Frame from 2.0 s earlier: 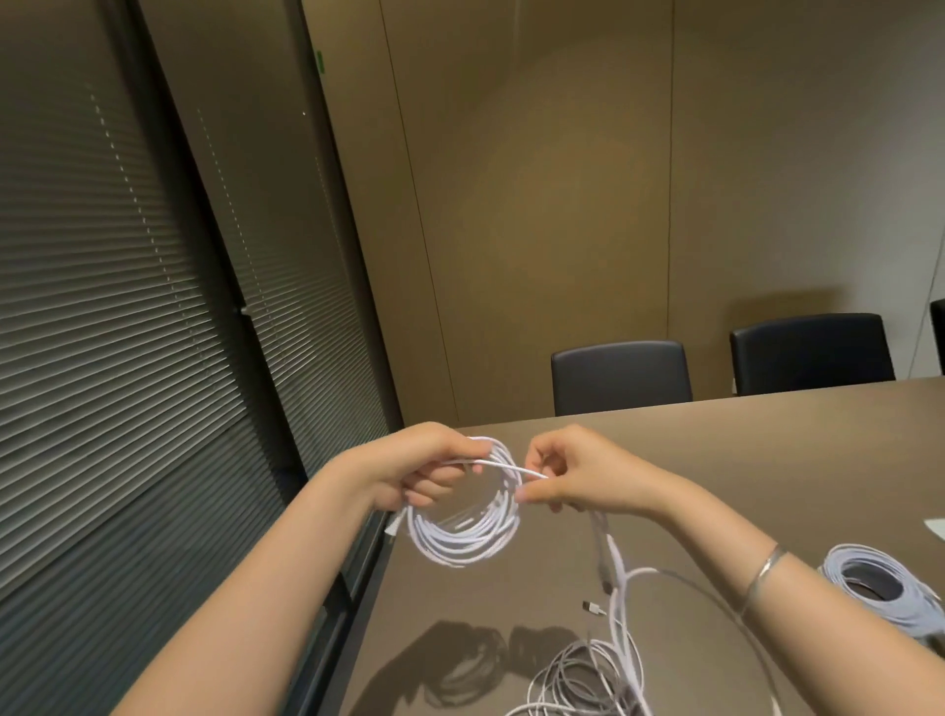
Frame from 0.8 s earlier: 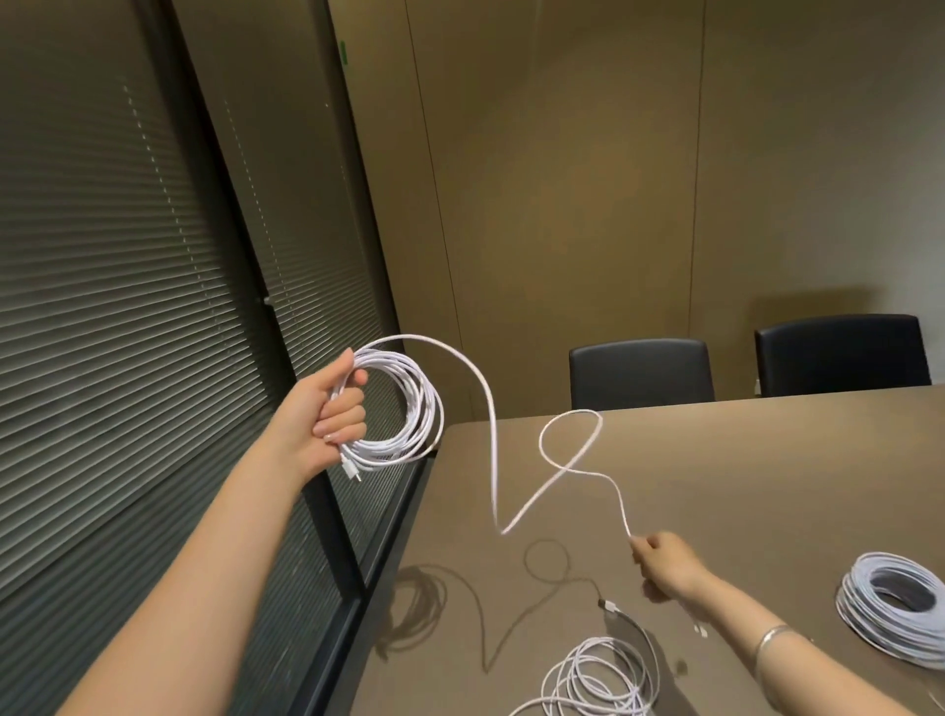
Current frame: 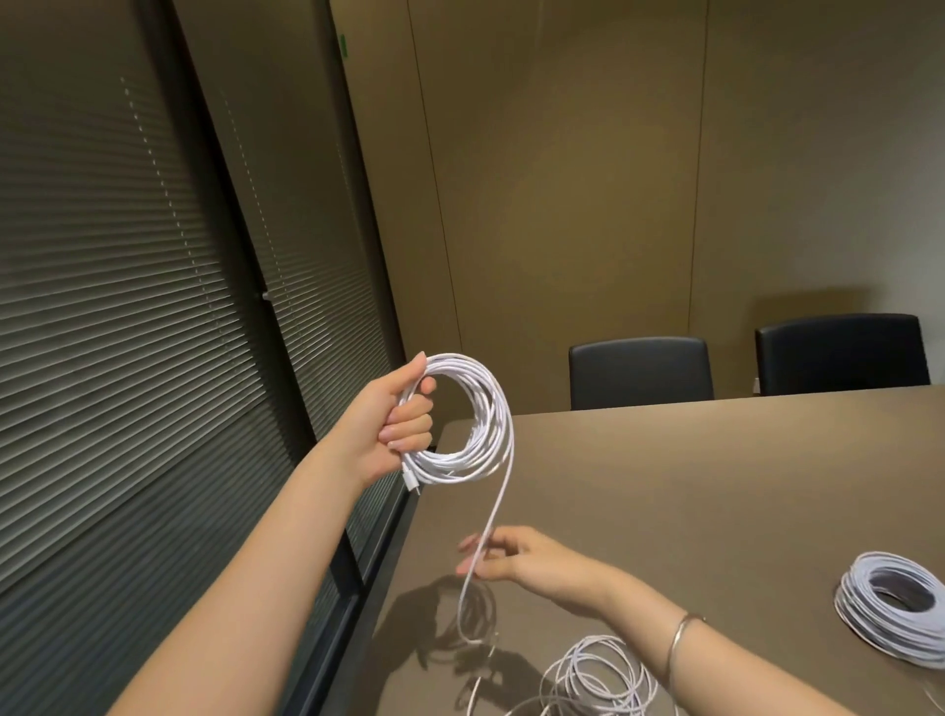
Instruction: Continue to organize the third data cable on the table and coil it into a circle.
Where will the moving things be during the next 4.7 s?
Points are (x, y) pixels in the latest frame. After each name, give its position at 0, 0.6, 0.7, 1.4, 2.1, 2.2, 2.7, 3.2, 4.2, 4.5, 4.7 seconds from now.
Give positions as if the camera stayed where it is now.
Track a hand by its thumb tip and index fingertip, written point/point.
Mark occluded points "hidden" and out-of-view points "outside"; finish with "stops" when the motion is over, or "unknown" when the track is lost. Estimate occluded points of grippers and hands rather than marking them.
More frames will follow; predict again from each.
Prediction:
white coiled data cable: (458, 419) (387, 412) (403, 422) (483, 545) (417, 372) (412, 376) (453, 439) (502, 524) (455, 406) (456, 407) (465, 414)
left hand: (425, 358)/(427, 390) (368, 358)/(373, 386) (398, 372)/(404, 402) (497, 416)/(481, 492) (359, 320)/(377, 352) (358, 323)/(376, 356) (466, 388)/(474, 428) (522, 417)/(499, 475) (413, 349)/(421, 387) (413, 350)/(421, 391) (415, 364)/(436, 399)
right hand: (474, 568)/(461, 554) (474, 509)/(468, 522) (461, 495)/(452, 494) (480, 436)/(515, 445) (540, 501)/(521, 498) (540, 495)/(514, 480) (461, 462)/(474, 454) (501, 441)/(536, 441) (501, 513)/(504, 486) (512, 485)/(512, 471) (514, 480)/(502, 461)

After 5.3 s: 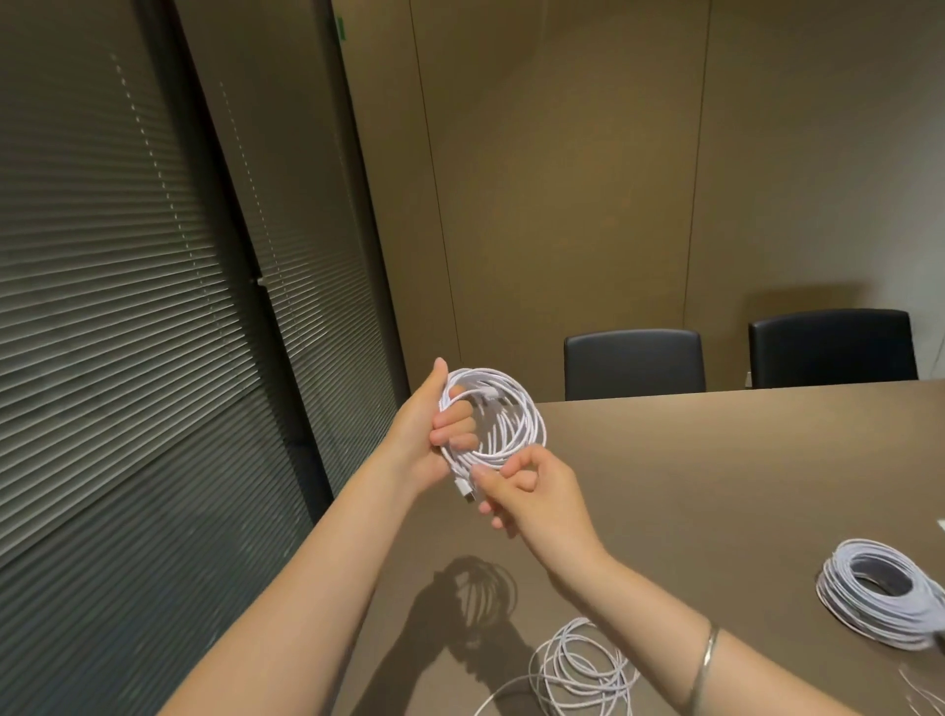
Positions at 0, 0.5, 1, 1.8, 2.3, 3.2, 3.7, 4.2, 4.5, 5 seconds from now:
white coiled data cable: (493, 421) (507, 521) (578, 537) (821, 615) (938, 693) outside outside (921, 685) (941, 613) outside
thin white twist tie: hidden hidden hidden hidden hidden (924, 695) (923, 695) outside (925, 566) outside
left hand: (445, 359)/(447, 402) (526, 382)/(513, 469) (580, 501)/(569, 521) (810, 560)/(777, 558) (904, 589)/(909, 633) (877, 678)/outside (854, 664)/outside (846, 605)/(893, 653) (870, 532)/(920, 581) (943, 479)/outside
right hand: (472, 464)/(505, 476) (496, 484)/(492, 451) (593, 485)/(591, 506) (838, 545)/(845, 585) (924, 622)/(938, 654) (936, 693)/(916, 685) (939, 687)/(923, 675) (937, 608)/outside (920, 558)/(935, 557) outside

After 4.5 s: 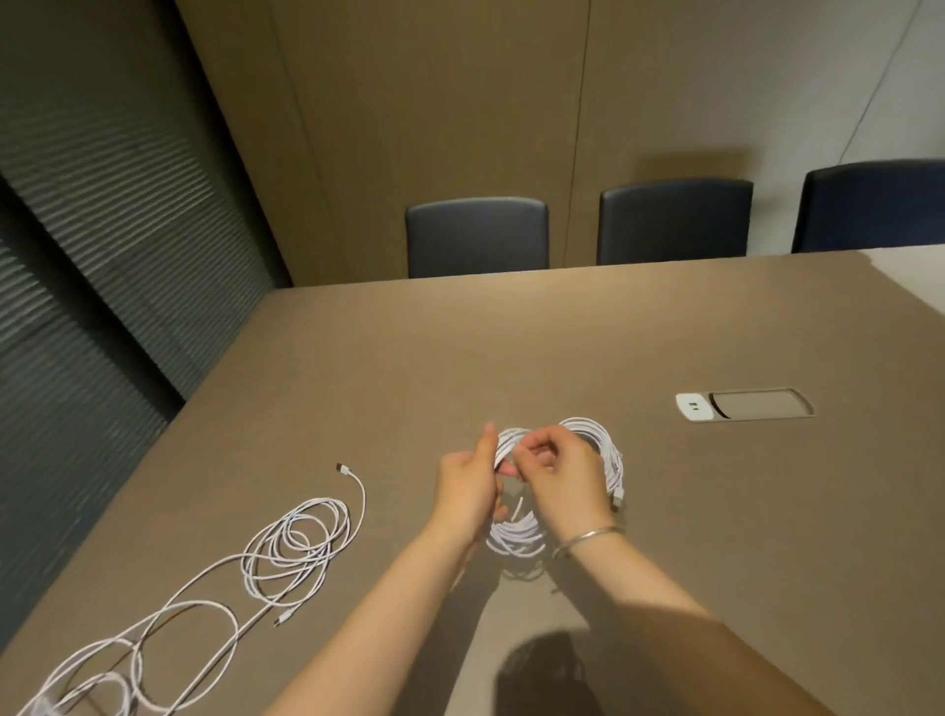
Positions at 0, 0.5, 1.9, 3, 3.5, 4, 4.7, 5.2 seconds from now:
white coiled data cable: (515, 499) (489, 438) (487, 628) (508, 480) (499, 510) (513, 531) (537, 407) (527, 479)
thin white twist tie: (514, 458) (493, 377) (492, 478) (534, 369) (553, 404) hidden hidden hidden
left hand: (490, 425)/(509, 471) (479, 382)/(496, 406) (505, 533)/(453, 550) (551, 420)/(565, 402) (501, 465)/(470, 354) (493, 460)/(524, 375) (529, 388)/(527, 376) (519, 449)/(524, 440)
right hand: (519, 449)/(520, 450) (504, 402)/(511, 401) (513, 458)/(469, 443) (546, 369)/(511, 336) (501, 441)/(498, 447) (513, 406)/(510, 448) (650, 360)/(592, 410) (559, 403)/(526, 324)

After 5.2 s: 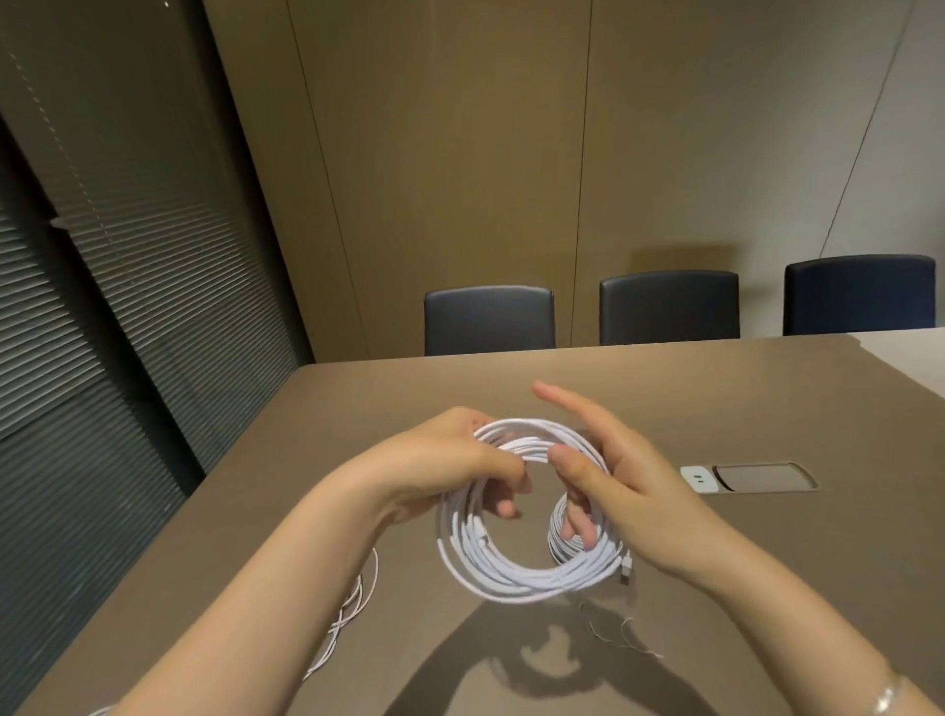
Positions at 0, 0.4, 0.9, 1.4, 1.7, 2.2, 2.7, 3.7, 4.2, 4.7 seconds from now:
white coiled data cable: (532, 511) (534, 505) (554, 567) (538, 597) (534, 614) (530, 618) (539, 569) (534, 553) (551, 556) (567, 576)
thin white twist tie: hidden hidden hidden hidden (586, 604) (590, 599) (600, 535) (544, 496) (557, 487) (571, 504)
left hand: (525, 489)/(529, 483) (539, 452)/(533, 468) (550, 487)/(543, 536) (536, 534)/(537, 566) (531, 553)/(534, 584) (522, 556)/(529, 586) (514, 512)/(527, 538) (534, 475)/(540, 517) (561, 476)/(561, 523) (602, 543)/(599, 554)
right hand: (554, 447)/(529, 388) (564, 450)/(535, 428) (574, 520)/(552, 498) (605, 610)/(597, 611) (593, 624)/(594, 624) (597, 602)/(597, 604) (597, 525)/(603, 523) (551, 517)/(549, 511) (569, 513)/(569, 509) (574, 508)/(576, 508)

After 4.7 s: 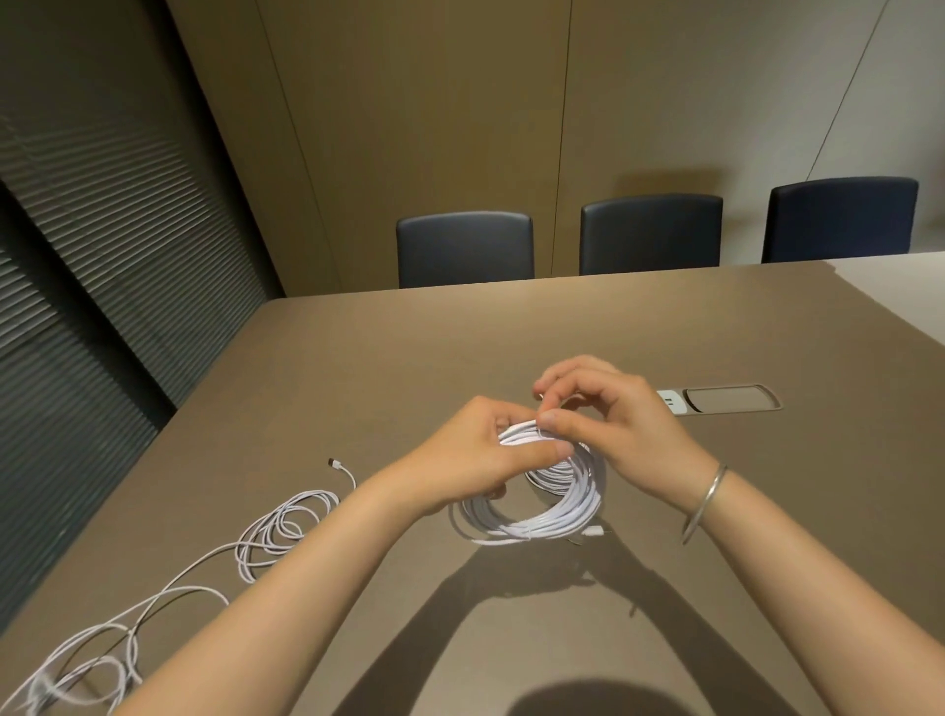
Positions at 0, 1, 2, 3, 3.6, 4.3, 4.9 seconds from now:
white coiled data cable: (532, 484) (522, 543) (503, 446) (529, 440) (549, 407) (564, 422) (561, 437)
thin white twist tie: (537, 416) (516, 440) (514, 385) (500, 380) hidden hidden hidden
left hand: (567, 452)/(564, 463) (559, 474)/(518, 476) (526, 400)/(517, 413) (499, 359)/(502, 386) (514, 368)/(512, 385) (540, 433)/(536, 423) (476, 476)/(478, 462)
right hand: (540, 419)/(542, 419) (521, 436)/(521, 429) (529, 383)/(520, 375) (535, 419)/(578, 329) (570, 418)/(566, 419) (591, 429)/(583, 424) (596, 447)/(605, 434)

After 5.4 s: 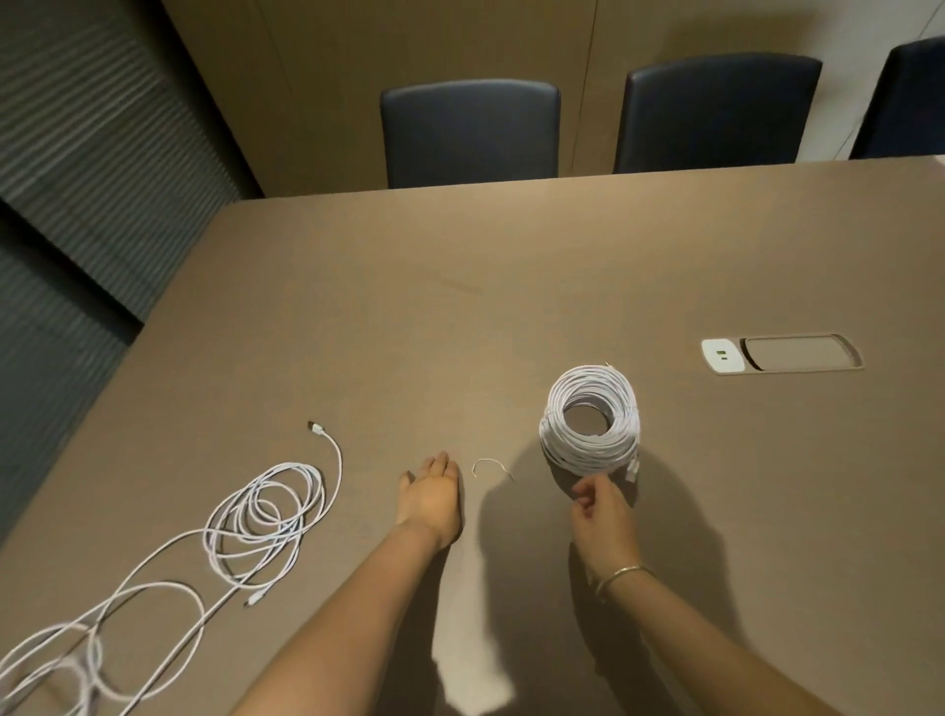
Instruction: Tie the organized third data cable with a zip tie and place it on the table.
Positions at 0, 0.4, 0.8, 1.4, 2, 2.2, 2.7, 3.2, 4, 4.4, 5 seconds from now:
loose white USB cable: (241, 546) (241, 546) (231, 564) (141, 592) outside outside outside outside outside outside outside
left hand: (439, 497)/(446, 457) (305, 532)/(320, 509) (316, 527)/(325, 523) (182, 406)/(185, 410) outside outside outside outside outside outside outside
right hand: (579, 507)/(575, 496) (501, 522)/(491, 519) (448, 546)/(435, 544) (141, 555)/(169, 505) (51, 576)/(101, 584) (110, 472)/(82, 488) outside outside outside/(34, 513) outside outside

